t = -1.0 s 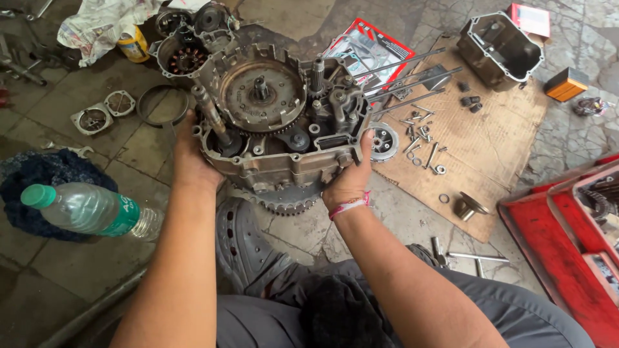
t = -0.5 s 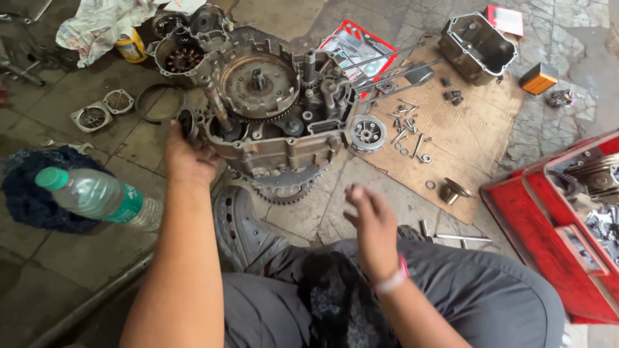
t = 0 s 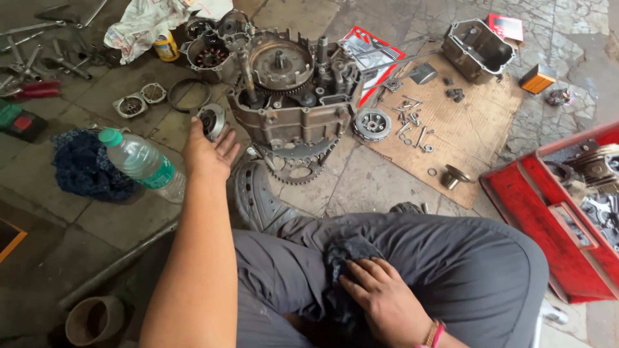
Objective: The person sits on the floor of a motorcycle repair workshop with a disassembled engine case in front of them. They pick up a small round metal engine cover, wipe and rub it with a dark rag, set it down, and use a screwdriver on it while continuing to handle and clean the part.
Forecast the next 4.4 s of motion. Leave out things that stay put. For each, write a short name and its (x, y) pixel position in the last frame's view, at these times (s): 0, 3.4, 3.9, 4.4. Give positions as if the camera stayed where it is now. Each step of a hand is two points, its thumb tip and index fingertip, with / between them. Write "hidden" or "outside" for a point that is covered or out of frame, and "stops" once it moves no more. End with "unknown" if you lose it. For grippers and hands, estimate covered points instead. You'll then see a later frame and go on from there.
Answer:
small round metal engine cover: (211, 122) hidden (434, 218) (376, 204)
left hand: (192, 120)/(211, 121) (335, 232)/(331, 224) (430, 221)/(399, 220) (382, 195)/(366, 201)

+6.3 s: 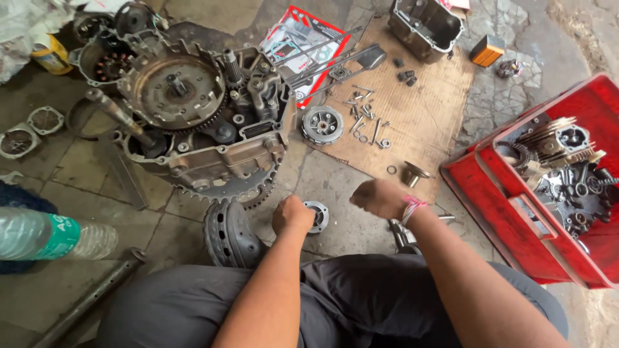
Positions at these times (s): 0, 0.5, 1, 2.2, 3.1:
left hand: (306, 211)/(301, 207) (319, 203)/(305, 201) (323, 201)/(310, 195) (304, 215)/(297, 203) (313, 207)/(297, 200)
right hand: (353, 199)/(357, 199) (343, 206)/(350, 204) (341, 205)/(350, 204) (341, 207)/(348, 206) (336, 212)/(344, 208)

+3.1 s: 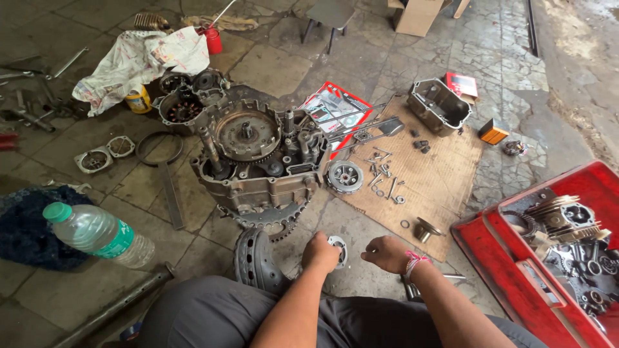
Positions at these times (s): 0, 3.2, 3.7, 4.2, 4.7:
left hand: (339, 249)/(325, 240) (332, 243)/(319, 238) stops

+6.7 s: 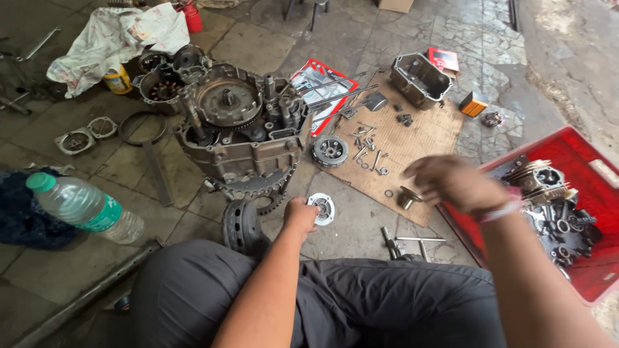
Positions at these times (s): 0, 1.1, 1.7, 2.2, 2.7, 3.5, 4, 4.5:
small round metal engine cover: (320, 209) (321, 211) (321, 209) (335, 204) (333, 205) (327, 210) (329, 212) (332, 214)
left hand: (320, 210)/(317, 205) (322, 211)/(318, 207) (320, 209)/(317, 206) (329, 199)/(331, 200) (327, 198)/(328, 201) (325, 203)/(325, 207) (332, 198)/(326, 188) (327, 210)/(328, 210)
right hand: (422, 174)/(408, 177) (372, 226)/(379, 231) (437, 170)/(435, 159) (354, 222)/(340, 208) (332, 245)/(332, 211) (351, 185)/(343, 190) (182, 211)/(161, 131) (382, 226)/(376, 221)

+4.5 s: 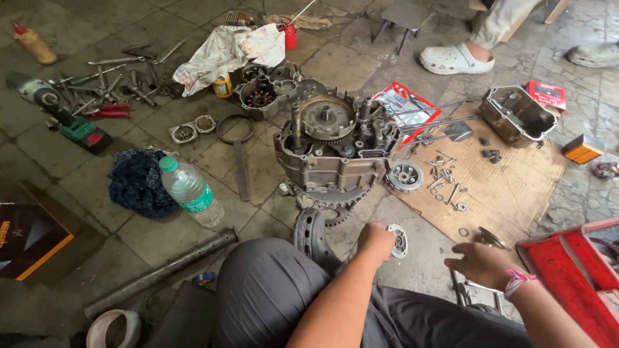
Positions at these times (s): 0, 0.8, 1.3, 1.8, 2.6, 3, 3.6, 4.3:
small round metal engine cover: (396, 241) (405, 238) (406, 239) (404, 239) (417, 241) (417, 253) (406, 259) (409, 259)
green-handled screwdriver: hidden hidden hidden hidden hidden (277, 206) (277, 206) (238, 217)
left hand: (392, 236)/(392, 236) (394, 229)/(394, 225) (389, 231)/(396, 230) (389, 234)/(394, 231) (402, 235)/(405, 232) (399, 253)/(391, 246) (251, 221)/(243, 224) (254, 241)/(241, 239)
right hand: (450, 266)/(443, 259) (433, 252)/(432, 247) (429, 253)/(429, 247) (430, 255)/(431, 249) (433, 242)/(428, 238) (424, 251)/(421, 251) (414, 258)/(422, 256) (412, 253)/(420, 251)

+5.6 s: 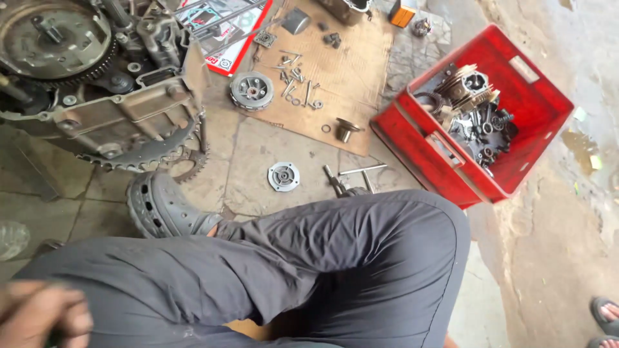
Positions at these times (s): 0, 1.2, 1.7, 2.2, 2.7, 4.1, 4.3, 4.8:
dark grey rag: hidden (291, 223) (272, 231) (274, 234) (304, 205) (258, 254) (265, 247) (270, 258)
green-handled screwdriver: hidden hidden hidden hidden (235, 261) (151, 242) (143, 233) (139, 251)
right hand: (435, 256)/(440, 252) (295, 234)/(302, 215) (278, 243)/(278, 220) (277, 241)/(278, 227) (312, 204)/(299, 195) (278, 246)/(270, 248) (277, 254)/(267, 249) (278, 263)/(272, 245)

